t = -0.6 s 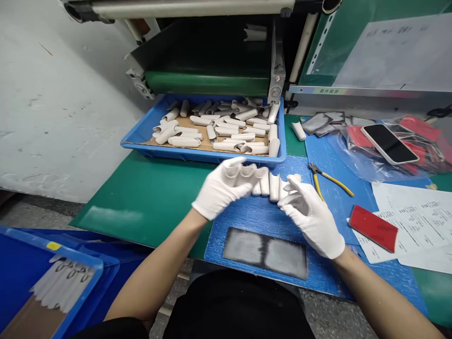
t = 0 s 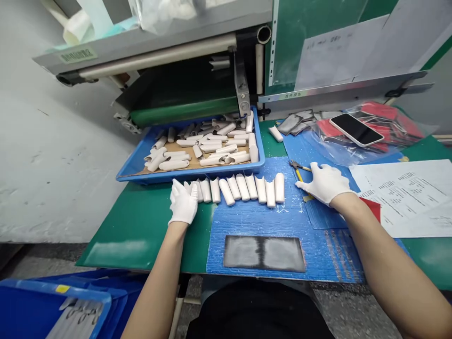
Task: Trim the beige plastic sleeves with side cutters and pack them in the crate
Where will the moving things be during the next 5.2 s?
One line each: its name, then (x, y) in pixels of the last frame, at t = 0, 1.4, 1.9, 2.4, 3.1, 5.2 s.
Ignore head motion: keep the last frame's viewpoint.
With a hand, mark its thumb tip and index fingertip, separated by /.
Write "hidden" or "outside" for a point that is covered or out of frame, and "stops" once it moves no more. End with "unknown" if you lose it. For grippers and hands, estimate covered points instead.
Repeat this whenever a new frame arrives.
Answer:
yellow-handled side cutters: (300, 174) (306, 158) (302, 159) (290, 170) (273, 189) (266, 201)
bunch of beige plastic sleeves: hidden (212, 145) hidden hidden (245, 190) (241, 186)
left hand: (196, 183)/(174, 179) (217, 149)/(216, 142) unknown
right hand: (298, 181)/(313, 171) (308, 169)/(305, 161) (303, 171)/(301, 161) (296, 178)/(292, 155) (277, 190)/(271, 170) (281, 204)/(264, 183)

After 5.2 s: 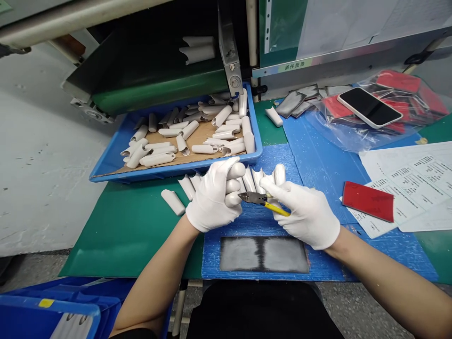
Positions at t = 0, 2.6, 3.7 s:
yellow-handled side cutters: (263, 202) (314, 156) (314, 156)
bunch of beige plastic sleeves: (234, 186) (271, 183) (259, 191)
left hand: (233, 195)/(241, 160) (267, 199)/(260, 170) (245, 176)/(259, 170)
right hand: (282, 202)/(260, 179) (264, 191)/(268, 182) (264, 184)/(281, 196)

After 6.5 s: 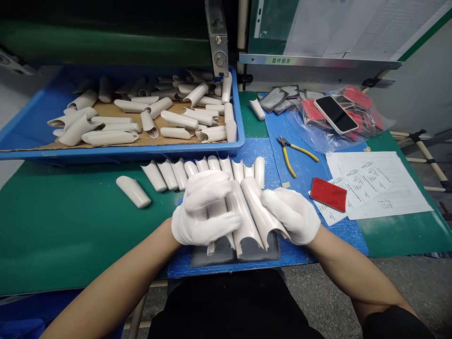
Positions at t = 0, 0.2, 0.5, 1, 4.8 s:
yellow-handled side cutters: (291, 152) (291, 152) (291, 152) (291, 152) (244, 188)
bunch of beige plastic sleeves: (245, 218) (245, 210) (239, 178) (232, 170) (235, 167)
right hand: (262, 205)/(248, 207) (260, 208)/(250, 182) (249, 183)/(255, 179) (249, 164)/(263, 176) (261, 189)/(246, 156)

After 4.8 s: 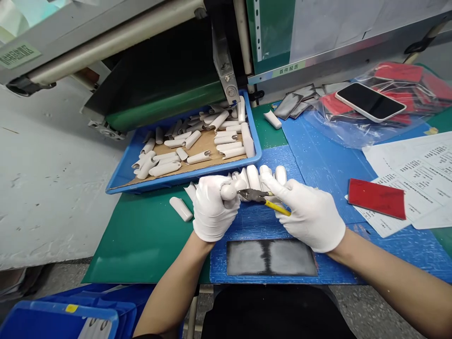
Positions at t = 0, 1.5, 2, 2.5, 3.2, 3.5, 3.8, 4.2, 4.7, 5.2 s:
yellow-handled side cutters: (264, 200) (261, 209) (303, 157) (309, 158) stops
bunch of beige plastic sleeves: (228, 193) hidden (232, 196) (273, 230) (264, 196) (263, 201) (255, 205) (258, 203) (259, 201) (261, 204)
right hand: (283, 199)/(261, 170) (275, 206)/(252, 177) (296, 161)/(307, 150) (258, 209)/(238, 192) (262, 204)/(263, 188) (264, 205)/(261, 193) (257, 217)/(252, 187) (262, 204)/(267, 177) (262, 212)/(263, 189) (265, 212)/(259, 190)

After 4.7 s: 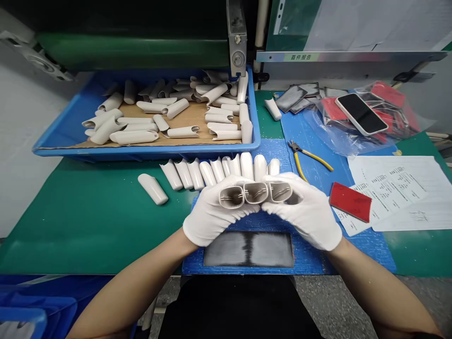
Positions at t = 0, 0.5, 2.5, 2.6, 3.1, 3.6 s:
bunch of beige plastic sleeves: (256, 192) (262, 195) (245, 197) (222, 171) (216, 170) (203, 169)
right hand: (259, 204)/(261, 180) (259, 205)/(259, 180) (264, 203)/(265, 166) (273, 182)/(277, 155) (269, 167)/(279, 147) (273, 164)/(275, 154)

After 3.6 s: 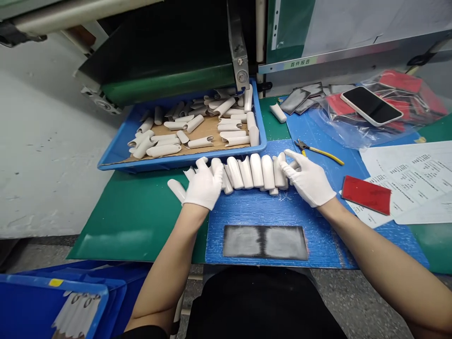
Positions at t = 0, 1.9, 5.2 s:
yellow-handled side cutters: (311, 152) (312, 150) (276, 187)
bunch of beige plastic sleeves: hidden (214, 128) (247, 178)
left hand: (220, 162)/(211, 162) (218, 132)/(222, 123) (256, 191)/(252, 153)
right hand: (281, 162)/(282, 153) (317, 162)/(316, 156) (296, 187)/(277, 158)

